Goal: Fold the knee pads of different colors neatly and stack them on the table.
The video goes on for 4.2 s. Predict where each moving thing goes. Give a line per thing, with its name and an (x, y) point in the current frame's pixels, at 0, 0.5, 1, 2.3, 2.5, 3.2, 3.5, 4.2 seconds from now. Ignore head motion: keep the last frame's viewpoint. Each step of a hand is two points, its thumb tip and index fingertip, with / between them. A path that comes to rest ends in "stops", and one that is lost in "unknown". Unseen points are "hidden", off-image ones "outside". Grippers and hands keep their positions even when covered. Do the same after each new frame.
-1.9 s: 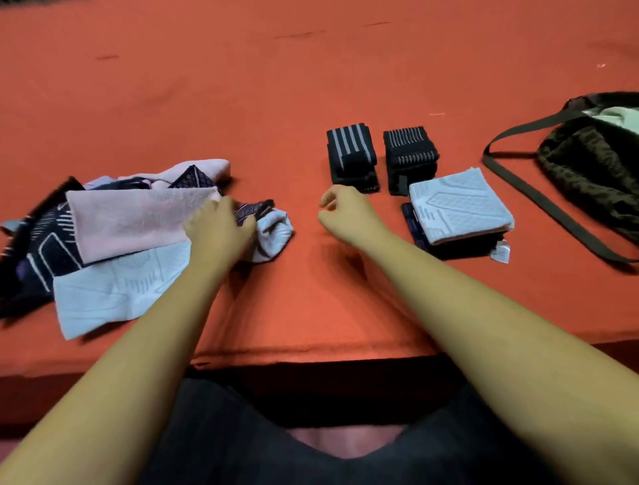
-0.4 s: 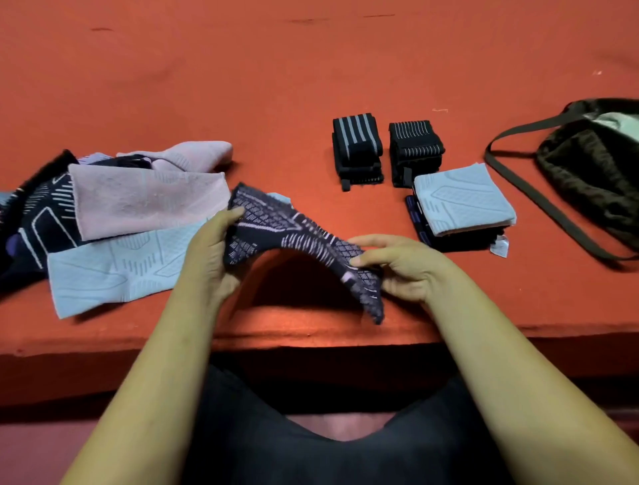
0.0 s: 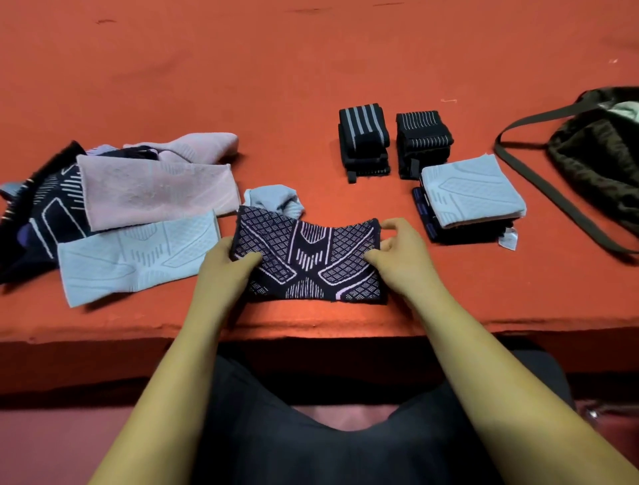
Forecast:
black and purple patterned knee pad: (310, 260) (338, 261) (345, 252) (472, 174) (465, 186) stops
light blue knee pad: (274, 201) (274, 201) (274, 201) (274, 201) (274, 201) (279, 209) (273, 210) (301, 221)
left hand: (262, 255)/(260, 247) (313, 252)/(312, 224) (329, 248)/(335, 233) (446, 177)/(438, 157) (446, 195)/(435, 173) (281, 201)/(258, 218) (276, 223)/(260, 200) (307, 227)/(294, 206)
right hand: (369, 255)/(377, 227) (366, 251)/(360, 249) (352, 247)/(364, 258) (506, 160)/(505, 161) (499, 184)/(495, 184) (339, 191)/(339, 185) (298, 196)/(309, 206) (313, 220)/(318, 208)

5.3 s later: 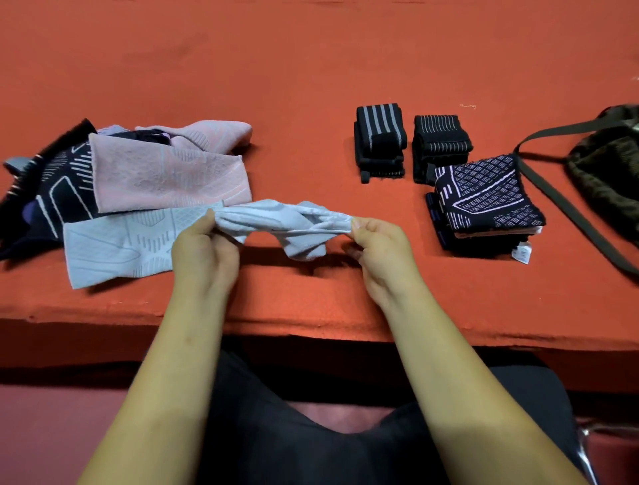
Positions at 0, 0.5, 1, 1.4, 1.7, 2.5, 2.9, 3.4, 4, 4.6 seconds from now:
light blue knee pad: (287, 225) (276, 208) (310, 226) (294, 210) (295, 225) (303, 243) (312, 248) (315, 258) (348, 251) (364, 259)
left hand: (220, 211)/(228, 200) (176, 209)/(180, 198) (270, 241)/(271, 224) (200, 210)/(211, 205) (218, 209)/(233, 213) (238, 256)/(252, 217) (240, 222)/(250, 231) (256, 244)/(252, 229) (318, 223)/(330, 228) (355, 268)/(357, 239)
right hand: (352, 225)/(338, 228) (377, 204)/(370, 205) (330, 244)/(327, 243) (381, 213)/(369, 208) (365, 199)/(349, 207) (381, 206)/(370, 216) (387, 215)/(382, 210) (325, 253)/(326, 224) (374, 220)/(350, 234) (388, 241)/(400, 244)

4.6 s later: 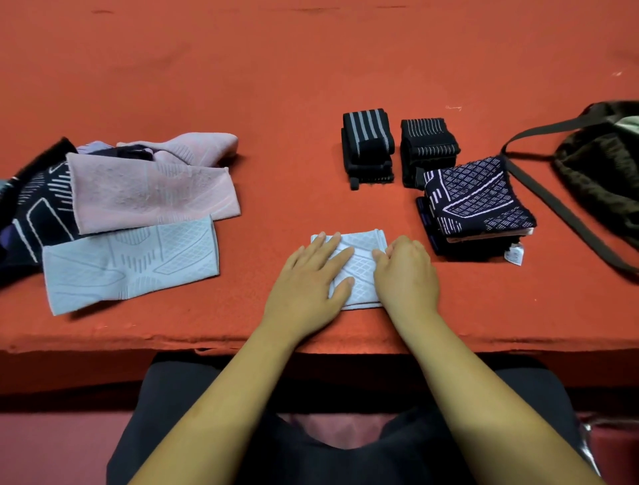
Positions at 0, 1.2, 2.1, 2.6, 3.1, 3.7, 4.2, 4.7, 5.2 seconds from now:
light blue knee pad: (356, 268) (492, 178) (485, 190) stops
light blue knee pad: (133, 263) (133, 263) (127, 259) (206, 245) (301, 208) (301, 263) (341, 261) (318, 257) (327, 254)
left hand: (347, 278)/(348, 248) (457, 185)/(454, 170) (206, 279)/(190, 254) (172, 241)/(175, 248) (246, 250)/(253, 242) (240, 258)/(238, 252) (319, 258)/(321, 243) (306, 290)/(294, 243) (298, 292)/(307, 244)
right hand: (380, 249)/(392, 251) (532, 168)/(539, 163) (244, 247)/(255, 223) (217, 248)/(210, 234) (341, 144)/(346, 170) (362, 256)/(366, 241) (357, 238)/(347, 255) (315, 258)/(325, 265) (344, 251)/(353, 263)

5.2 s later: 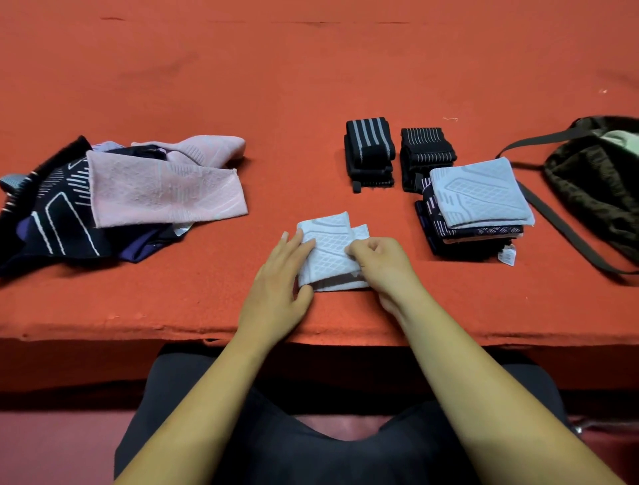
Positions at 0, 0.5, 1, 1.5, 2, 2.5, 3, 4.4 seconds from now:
light blue knee pad: (332, 252) (346, 254) (347, 262) (345, 251) (356, 226) (362, 207) stops
pink knee pad: (166, 190) (166, 190) (166, 190) (166, 190) (166, 190) (166, 190) (167, 188) (300, 271)
left hand: (303, 287)/(312, 242) (310, 281)/(326, 237) (326, 284)/(326, 249) (322, 240)/(330, 230) (331, 215)/(331, 202) (353, 214)/(344, 196) (180, 227)/(177, 216) (243, 253)/(247, 257)
right hand: (347, 249)/(357, 260) (371, 257)/(372, 265) (368, 268)/(388, 273) (363, 273)/(382, 263) (381, 220)/(377, 233) (386, 216)/(385, 204) (258, 210)/(264, 200) (369, 253)/(370, 242)

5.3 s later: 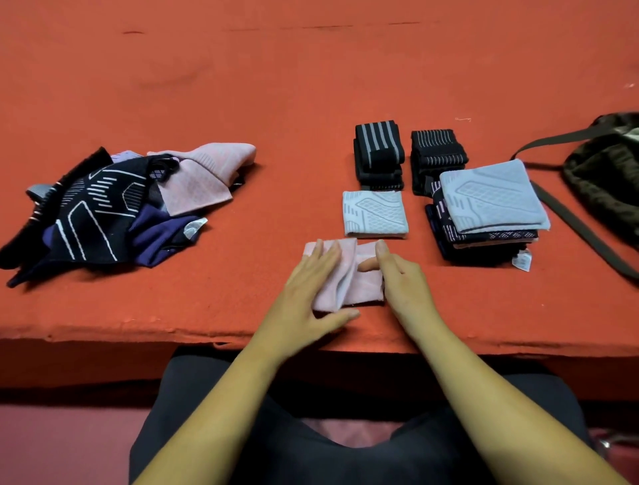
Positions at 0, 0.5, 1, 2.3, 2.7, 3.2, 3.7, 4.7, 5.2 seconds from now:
pink knee pad: (343, 273) (350, 273) (358, 269) (370, 202) stops
pink knee pad: (202, 175) (202, 175) (202, 175) (202, 175) (202, 175) (181, 164) (174, 149) (318, 250) (318, 275)
left hand: (356, 308)/(336, 250) (346, 294)/(333, 253) (350, 296)/(343, 257) (353, 214)/(352, 204) (278, 196)/(280, 192) (187, 200)/(178, 187) (186, 167)/(194, 158) (274, 238)/(281, 231) (274, 271)/(273, 253)
right hand: (374, 244)/(360, 268) (379, 263)/(380, 274) (392, 256)/(389, 260) (400, 208)/(404, 201) (361, 192)/(371, 178) (218, 209)/(226, 195) (219, 176)/(217, 171) (393, 230)/(388, 245) (384, 270)/(392, 269)

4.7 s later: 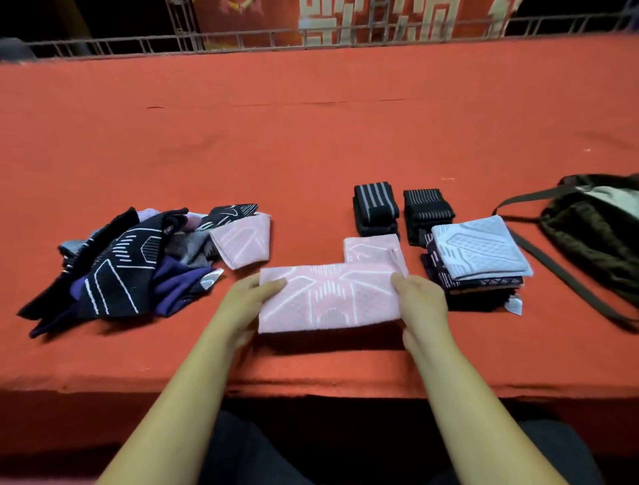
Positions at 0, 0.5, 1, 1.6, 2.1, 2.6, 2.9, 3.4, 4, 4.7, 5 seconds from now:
pink knee pad: (329, 297) (328, 321) (363, 321) (374, 317) (372, 315) (366, 298) (366, 275) (373, 248) stops
pink knee pad: (243, 240) (243, 240) (243, 240) (243, 240) (243, 240) (243, 240) (243, 240) (243, 240) (244, 241) (292, 246) (332, 245)
left hand: (286, 287)/(291, 281) (286, 318)/(284, 301) (348, 343)/(343, 292) (367, 350)/(356, 304) (368, 336)/(361, 310) (346, 298)/(340, 285) (341, 272)/(332, 261) (350, 258)/(349, 248) (234, 242)/(218, 257) (273, 247)/(278, 251) (291, 278)/(278, 287)
right hand: (394, 278)/(390, 292) (388, 316)/(395, 315) (397, 323)/(385, 318) (400, 312)/(402, 320) (394, 306)/(402, 313) (397, 276)/(385, 302) (396, 251)/(402, 278) (404, 251)/(397, 246) (298, 246)/(297, 240) (310, 248)/(300, 244) (349, 260)/(344, 248)

